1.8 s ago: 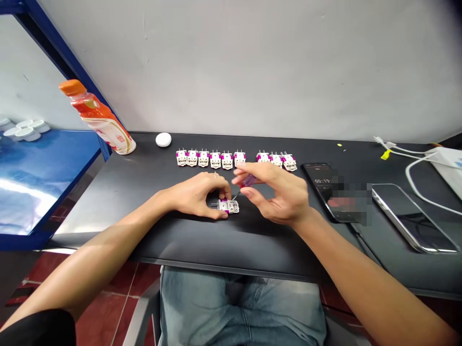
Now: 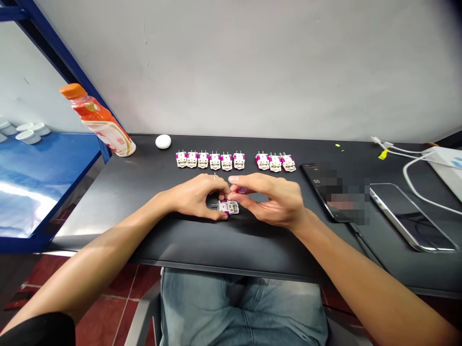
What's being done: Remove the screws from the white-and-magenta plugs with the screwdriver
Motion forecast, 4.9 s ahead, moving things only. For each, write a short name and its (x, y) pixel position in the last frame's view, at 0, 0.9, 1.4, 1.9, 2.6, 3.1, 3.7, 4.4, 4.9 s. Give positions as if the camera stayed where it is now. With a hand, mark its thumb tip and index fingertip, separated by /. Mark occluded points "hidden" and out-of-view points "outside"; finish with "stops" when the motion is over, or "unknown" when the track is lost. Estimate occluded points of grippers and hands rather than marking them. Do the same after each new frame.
right hand: (233, 193)/(228, 175) (231, 197)/(227, 175) (234, 194)/(231, 178) (235, 192)/(232, 171) (230, 199)/(227, 177) (234, 193)/(229, 178) (233, 193)/(227, 180) (233, 190)/(227, 184) (237, 192)/(219, 175)

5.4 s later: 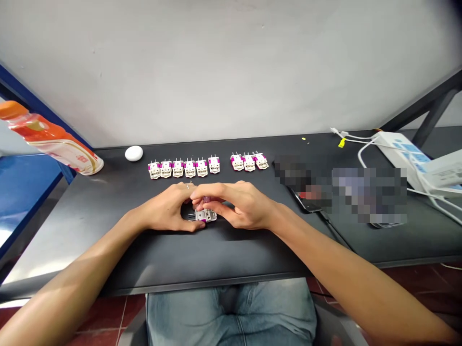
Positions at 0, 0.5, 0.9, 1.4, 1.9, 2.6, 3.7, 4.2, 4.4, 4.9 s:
purple-handled screwdriver: (206, 201) (206, 201) (204, 197) (223, 184) (220, 184) (217, 185) (222, 187) (212, 195) (211, 195) (217, 193)
left hand: (203, 220)/(199, 211) (202, 220)/(201, 212) (202, 220)/(199, 212) (183, 183)/(183, 185) (186, 192)/(190, 192) (188, 190)/(192, 190) (212, 209)/(211, 211) (213, 219)/(212, 224) (213, 219)/(211, 225) (205, 217)/(208, 220)
right hand: (206, 206)/(189, 200) (204, 207)/(190, 200) (196, 207)/(192, 196) (205, 187)/(208, 188) (203, 189)/(203, 188) (200, 189)/(201, 188) (213, 195)/(215, 165) (213, 201)/(192, 181) (211, 202)/(193, 185) (214, 200)/(201, 189)

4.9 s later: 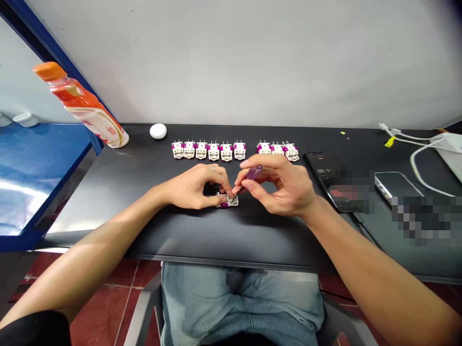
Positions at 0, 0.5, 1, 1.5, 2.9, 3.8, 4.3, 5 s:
purple-handled screwdriver: (250, 176) (252, 179) (243, 188) (239, 189) (246, 186) (238, 186) (244, 183) (253, 178)
left hand: (228, 200)/(231, 204) (228, 203)/(233, 207) (228, 202)/(227, 202) (227, 201)/(223, 200) (226, 204)/(230, 206) (225, 203)/(225, 205) (220, 202)/(216, 203) (225, 203)/(230, 206)
right hand: (243, 184)/(236, 169) (245, 185)/(237, 174) (238, 195)/(224, 182) (237, 194)/(221, 186) (247, 198)/(242, 174) (234, 194)/(219, 186) (225, 195)/(209, 209) (246, 187)/(253, 173)

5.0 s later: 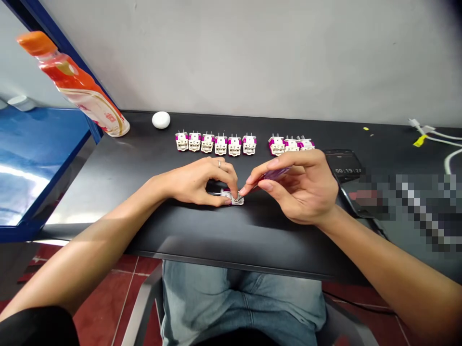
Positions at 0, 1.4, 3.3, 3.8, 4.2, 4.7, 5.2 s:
purple-handled screwdriver: (269, 177) (273, 182) hidden hidden hidden (264, 210) (281, 195)
left hand: (231, 202)/(237, 204) (233, 205)/(237, 203) (225, 197)/(214, 195) (227, 195)/(222, 199) unknown
right hand: (258, 186)/(270, 171) (260, 192)/(273, 183) unknown

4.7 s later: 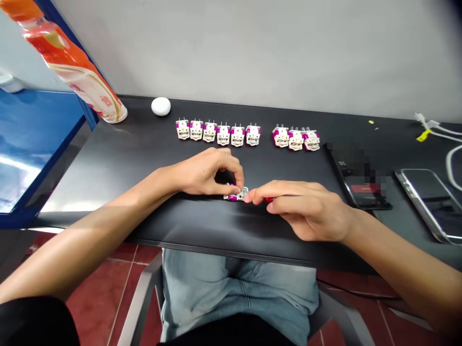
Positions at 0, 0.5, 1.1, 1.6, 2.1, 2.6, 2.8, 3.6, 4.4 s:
purple-handled screwdriver: (269, 200) (290, 184) (341, 145) (336, 148) (341, 145) (273, 171) (261, 176) (271, 166) (274, 166)
white-and-magenta plug: (237, 194) (238, 193) (242, 192) (242, 192) (242, 192) (242, 191) (240, 191) (240, 180) (239, 180)
left hand: (238, 191)/(238, 195) (238, 190)/(237, 194) (258, 167)/(246, 166) (262, 170)/(250, 164) (258, 184)/(252, 178) (250, 200)/(237, 197) (244, 199)/(233, 193) (233, 184)/(236, 177) (237, 188)/(235, 178)
right hand: (272, 202)/(261, 217) (264, 179)/(253, 184) (338, 133)/(339, 150) (337, 145)/(312, 163) (300, 163)/(335, 105) (247, 187)/(243, 157) (236, 189)/(231, 174) (253, 171)/(250, 156) (253, 172)/(260, 145)

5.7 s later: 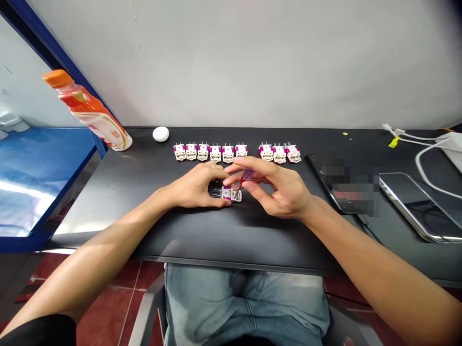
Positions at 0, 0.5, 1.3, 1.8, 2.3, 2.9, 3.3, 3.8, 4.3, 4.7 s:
purple-handled screwdriver: (246, 177) (244, 178) (249, 187) (259, 183) (252, 185) (249, 182) (246, 181) (251, 185) (247, 184) (245, 184)
right hand: (240, 185)/(231, 164) (239, 187)/(227, 162) (236, 187)/(230, 173) (247, 185)/(231, 173) (237, 188)/(226, 182) (238, 186)/(220, 176) (239, 186)/(222, 173) (236, 189)/(228, 178) (239, 191)/(221, 177) (230, 187)/(227, 181)

